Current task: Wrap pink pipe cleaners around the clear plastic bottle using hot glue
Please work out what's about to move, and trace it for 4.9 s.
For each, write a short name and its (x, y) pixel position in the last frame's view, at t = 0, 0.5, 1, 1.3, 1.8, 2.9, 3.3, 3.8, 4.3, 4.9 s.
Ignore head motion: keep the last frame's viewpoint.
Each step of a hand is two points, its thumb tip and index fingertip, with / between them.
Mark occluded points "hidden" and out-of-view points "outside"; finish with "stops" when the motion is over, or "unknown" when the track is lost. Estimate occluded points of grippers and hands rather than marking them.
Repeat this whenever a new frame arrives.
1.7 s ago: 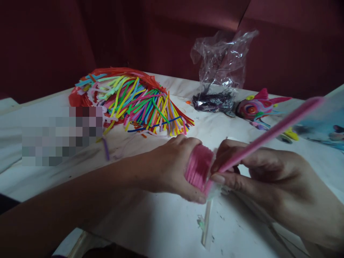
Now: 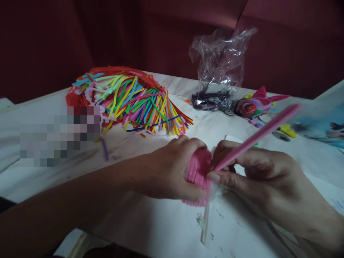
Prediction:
pink pipe cleaner: (254, 140) (241, 141) (228, 138) (225, 138) (226, 139) (234, 139) (236, 141) (231, 145) (233, 150) (234, 152)
left hand: (207, 198)/(210, 157) (203, 202)/(208, 157) (199, 202)/(210, 162) (198, 200)/(210, 164) (199, 201)/(209, 162) (202, 191)/(208, 165) (207, 202)/(211, 164) (206, 211)/(211, 165) (210, 204)/(209, 165) (204, 191)/(209, 154)
right hand: (210, 171)/(211, 182) (207, 170)/(215, 178) (204, 167)/(209, 170) (206, 167)/(209, 171) (207, 168)/(208, 170) (204, 169)/(209, 172) (208, 170)/(208, 174) (211, 172)/(213, 175) (211, 173)/(210, 180) (213, 171)/(213, 180)

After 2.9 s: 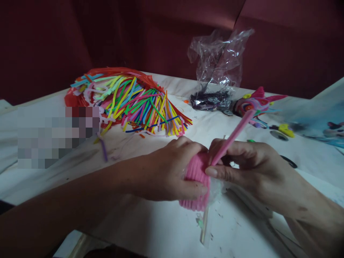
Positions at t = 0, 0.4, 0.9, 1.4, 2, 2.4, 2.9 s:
clear plastic bottle wrapped in pink: (198, 178) (199, 178) (201, 180) (198, 176) (198, 170) stops
pink pipe cleaner: (231, 140) (233, 142) (229, 145) (231, 151) (232, 152) (237, 154) (232, 152)
left hand: (201, 191)/(207, 166) (205, 203)/(210, 164) (205, 211)/(210, 166) (209, 205)/(207, 166) (203, 192)/(208, 155) (205, 194)/(209, 154) (201, 190)/(205, 153)
right hand: (202, 169)/(207, 173) (206, 171)/(207, 174) (209, 173)/(212, 176) (210, 173)/(209, 181) (211, 171)/(211, 181) (209, 170)/(216, 182) (215, 168)/(213, 170)

